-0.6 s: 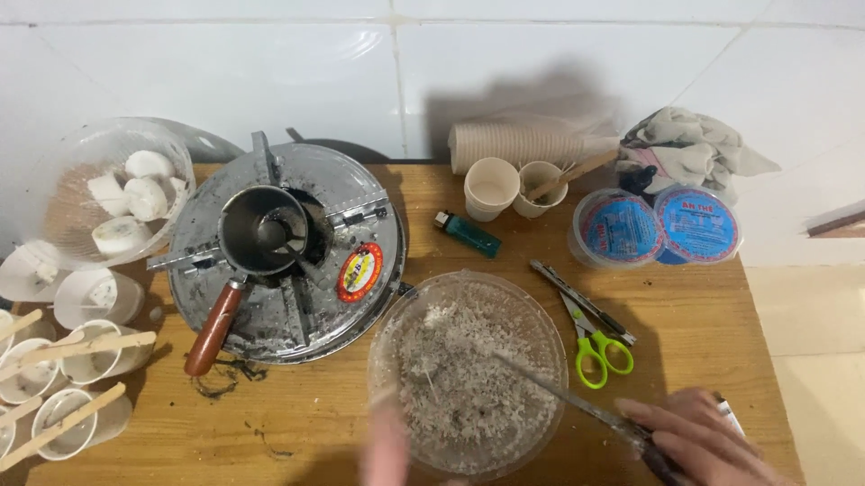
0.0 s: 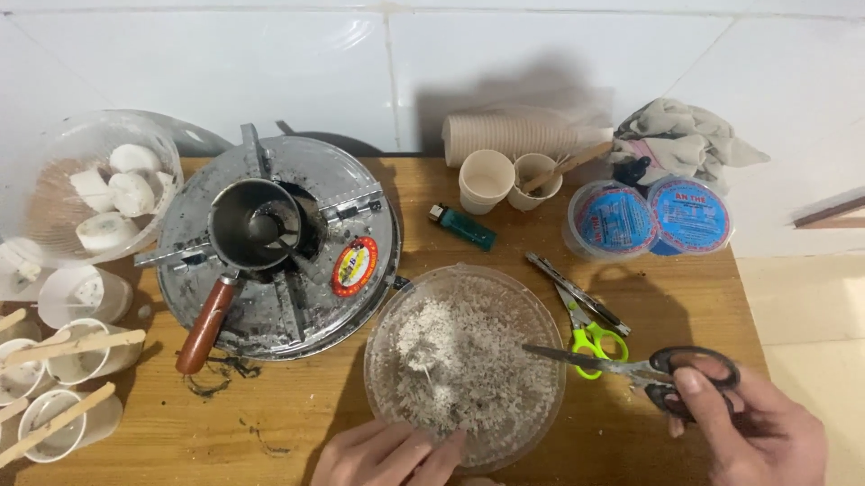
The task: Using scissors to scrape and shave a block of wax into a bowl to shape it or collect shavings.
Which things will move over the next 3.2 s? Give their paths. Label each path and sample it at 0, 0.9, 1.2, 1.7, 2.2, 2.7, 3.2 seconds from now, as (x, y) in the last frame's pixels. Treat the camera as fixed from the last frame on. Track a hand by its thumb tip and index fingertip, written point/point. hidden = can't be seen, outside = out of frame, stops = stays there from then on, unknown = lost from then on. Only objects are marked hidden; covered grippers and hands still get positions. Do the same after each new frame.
black-handled scissors: (641, 371) (702, 383) (515, 394) (418, 392) (432, 394) (556, 396) (559, 385)
left hand: (487, 468)/(460, 443) (498, 472)/(482, 436) unknown
right hand: (684, 373)/(678, 354) (749, 403)/(711, 391) (546, 438)/(553, 391) (839, 409)/(623, 317) (646, 454)/(590, 400) (591, 423)/(581, 399) (591, 418)/(571, 371)

